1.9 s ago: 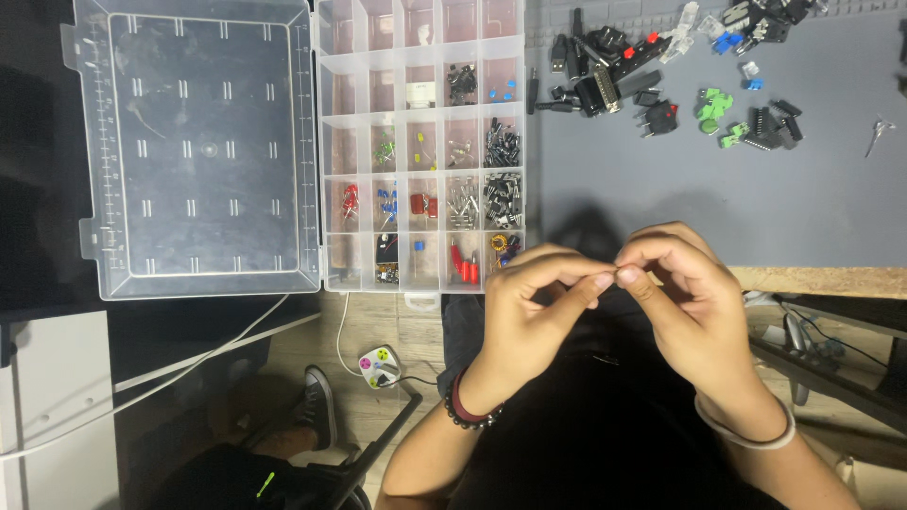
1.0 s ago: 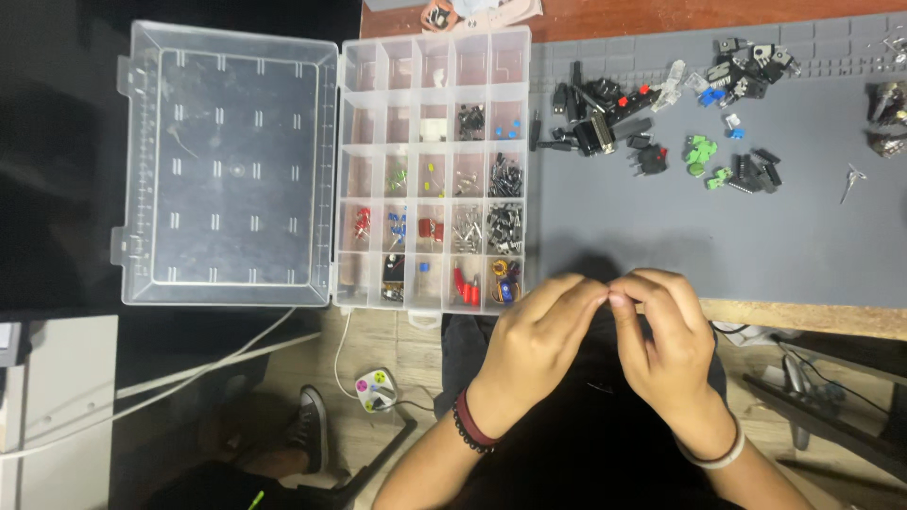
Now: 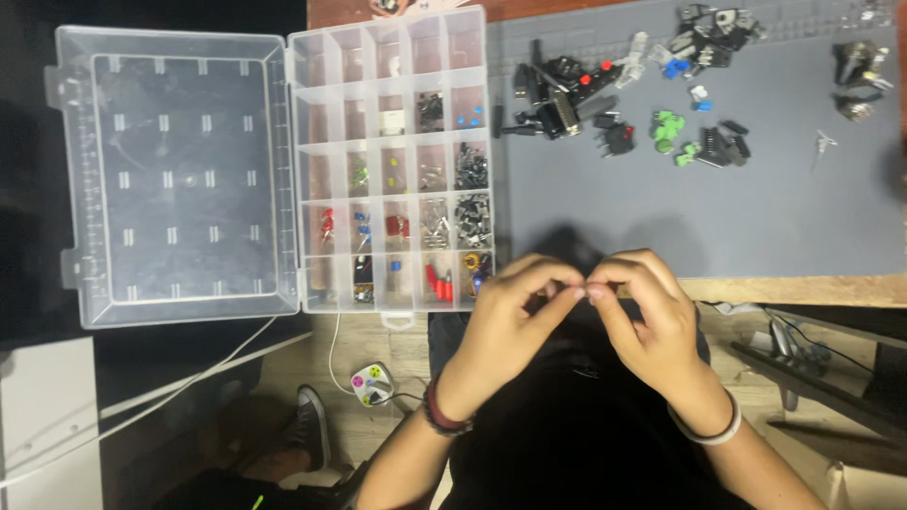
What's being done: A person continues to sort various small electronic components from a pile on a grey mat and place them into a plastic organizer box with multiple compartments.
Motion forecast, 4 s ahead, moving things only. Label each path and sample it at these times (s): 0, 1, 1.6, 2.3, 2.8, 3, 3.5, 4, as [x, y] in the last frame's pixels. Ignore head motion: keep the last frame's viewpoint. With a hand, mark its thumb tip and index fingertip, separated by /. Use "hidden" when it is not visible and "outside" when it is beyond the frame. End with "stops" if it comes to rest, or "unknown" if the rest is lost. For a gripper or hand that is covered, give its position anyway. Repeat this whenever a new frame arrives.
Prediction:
small clear LED: [585, 288] [537, 295] [427, 184] hidden hidden hidden hidden hidden
small clear LED: [819, 146] [819, 146] [819, 146] [819, 146] [821, 146] [802, 150] [601, 251] [564, 272]
left hand: [581, 294]/[585, 281] [519, 300]/[528, 289] [429, 195]/[435, 202] [438, 204]/[440, 195] [490, 250]/[493, 239] [496, 261]/[500, 249] [568, 271]/[573, 235] [564, 271]/[567, 260]
right hand: [590, 281]/[587, 287] [544, 287]/[544, 291] [674, 230]/[678, 236] [817, 207]/[822, 214] [811, 165]/[826, 153] [820, 170]/[824, 167] [627, 258]/[620, 254] [587, 262]/[588, 264]

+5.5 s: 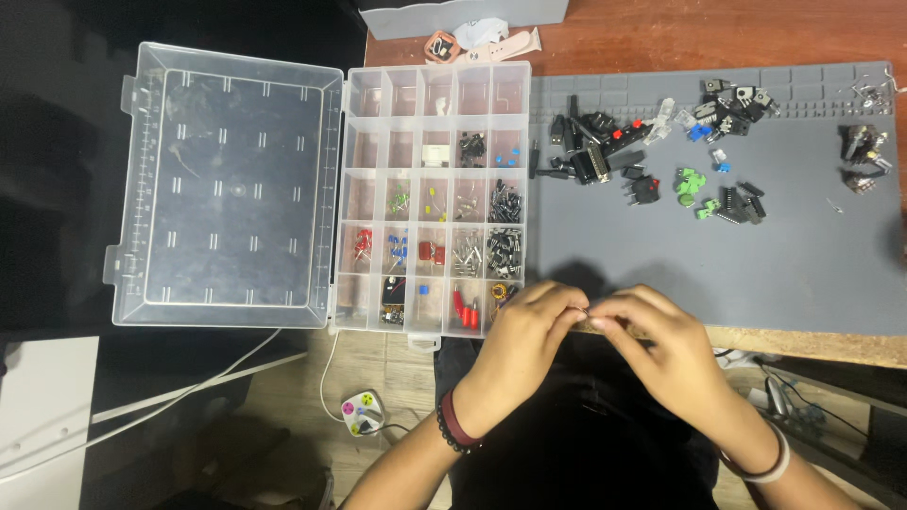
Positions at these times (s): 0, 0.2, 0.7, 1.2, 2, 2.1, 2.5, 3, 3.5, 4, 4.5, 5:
small clear LED: [587, 315] [590, 314] [594, 309] [590, 303] [587, 306] [584, 299] [585, 311] [596, 311] [596, 310] [583, 327] [595, 332] [585, 335]
left hand: [582, 310]/[585, 307] [583, 311]/[584, 317] [586, 313]/[587, 307] [582, 303]/[583, 308] [581, 303]/[590, 294] [581, 298]/[585, 286] [584, 302]/[592, 293] [595, 314]/[600, 303] [584, 310]/[591, 305] [580, 343]/[578, 325] [593, 331]/[596, 324] [581, 331]/[586, 335]
right hand: [597, 325]/[592, 317] [595, 323]/[589, 322] [600, 319]/[598, 302] [594, 314]/[596, 304] [599, 311]/[592, 309] [595, 311]/[589, 303] [590, 310]/[590, 312] [596, 317]/[595, 306] [609, 306]/[605, 306] [590, 326]/[588, 331] [605, 326]/[602, 328] [592, 341]/[591, 336]

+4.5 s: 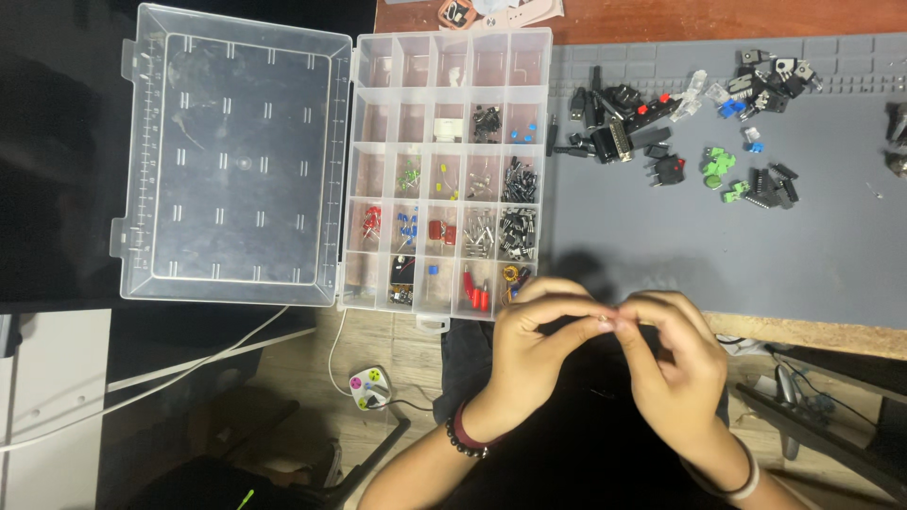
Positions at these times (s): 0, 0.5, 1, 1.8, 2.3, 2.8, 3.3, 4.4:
small clear LED: [612, 322] [602, 325] [612, 320] [630, 301] [635, 308] [633, 302] [625, 301] [639, 330]
left hand: [609, 320]/[612, 313] [596, 320]/[602, 324] [611, 327]/[609, 316] [623, 318]/[627, 294] [624, 308]/[632, 304] [619, 305]/[621, 301] [616, 302]/[614, 300] [621, 340]/[615, 337]
right hand: [621, 315]/[618, 316] [606, 329]/[605, 324] [613, 323]/[616, 313] [655, 292]/[639, 291] [648, 293]/[644, 307] [675, 289]/[635, 298] [635, 301]/[636, 301] [641, 323]/[638, 326]

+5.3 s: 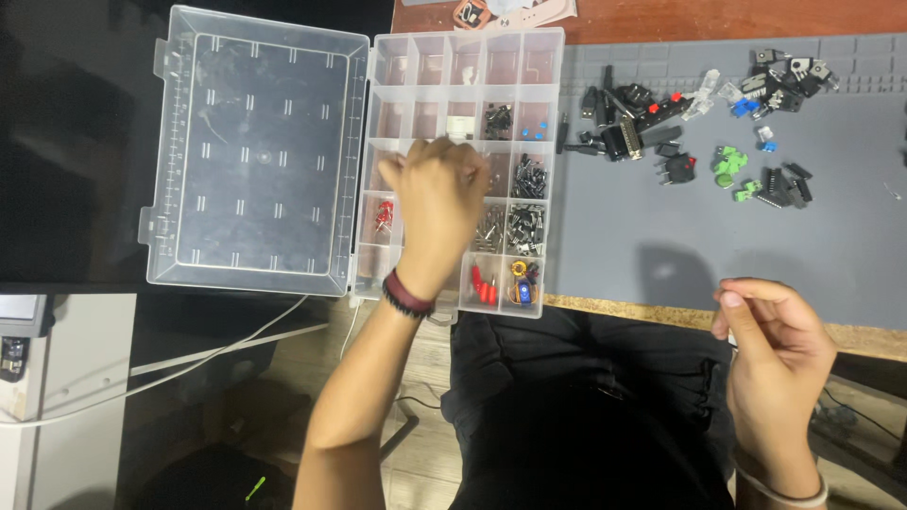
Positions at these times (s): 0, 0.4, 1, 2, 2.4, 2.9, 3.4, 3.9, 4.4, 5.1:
small clear LED: [893, 191] [893, 191] [893, 191] [629, 272] [613, 273] [618, 281] [633, 288] [641, 276] [644, 274] [621, 281]
left hand: [479, 163]/[478, 178] [467, 175]/[476, 178] [474, 191]/[485, 191] [608, 272]/[609, 237] [605, 285]/[617, 276] [615, 284]/[617, 287] [630, 294]/[631, 286] [635, 282]/[632, 279] [632, 285]/[639, 273] [609, 282]/[617, 280]
right hand: [729, 294]/[728, 287] [740, 301]/[743, 295] [808, 275]/[811, 282] [647, 272]/[642, 270] [635, 280]/[631, 277] [626, 291]/[629, 291] [644, 292]/[635, 303] [656, 284]/[650, 284] [657, 278]/[650, 275] [628, 288]/[632, 284]

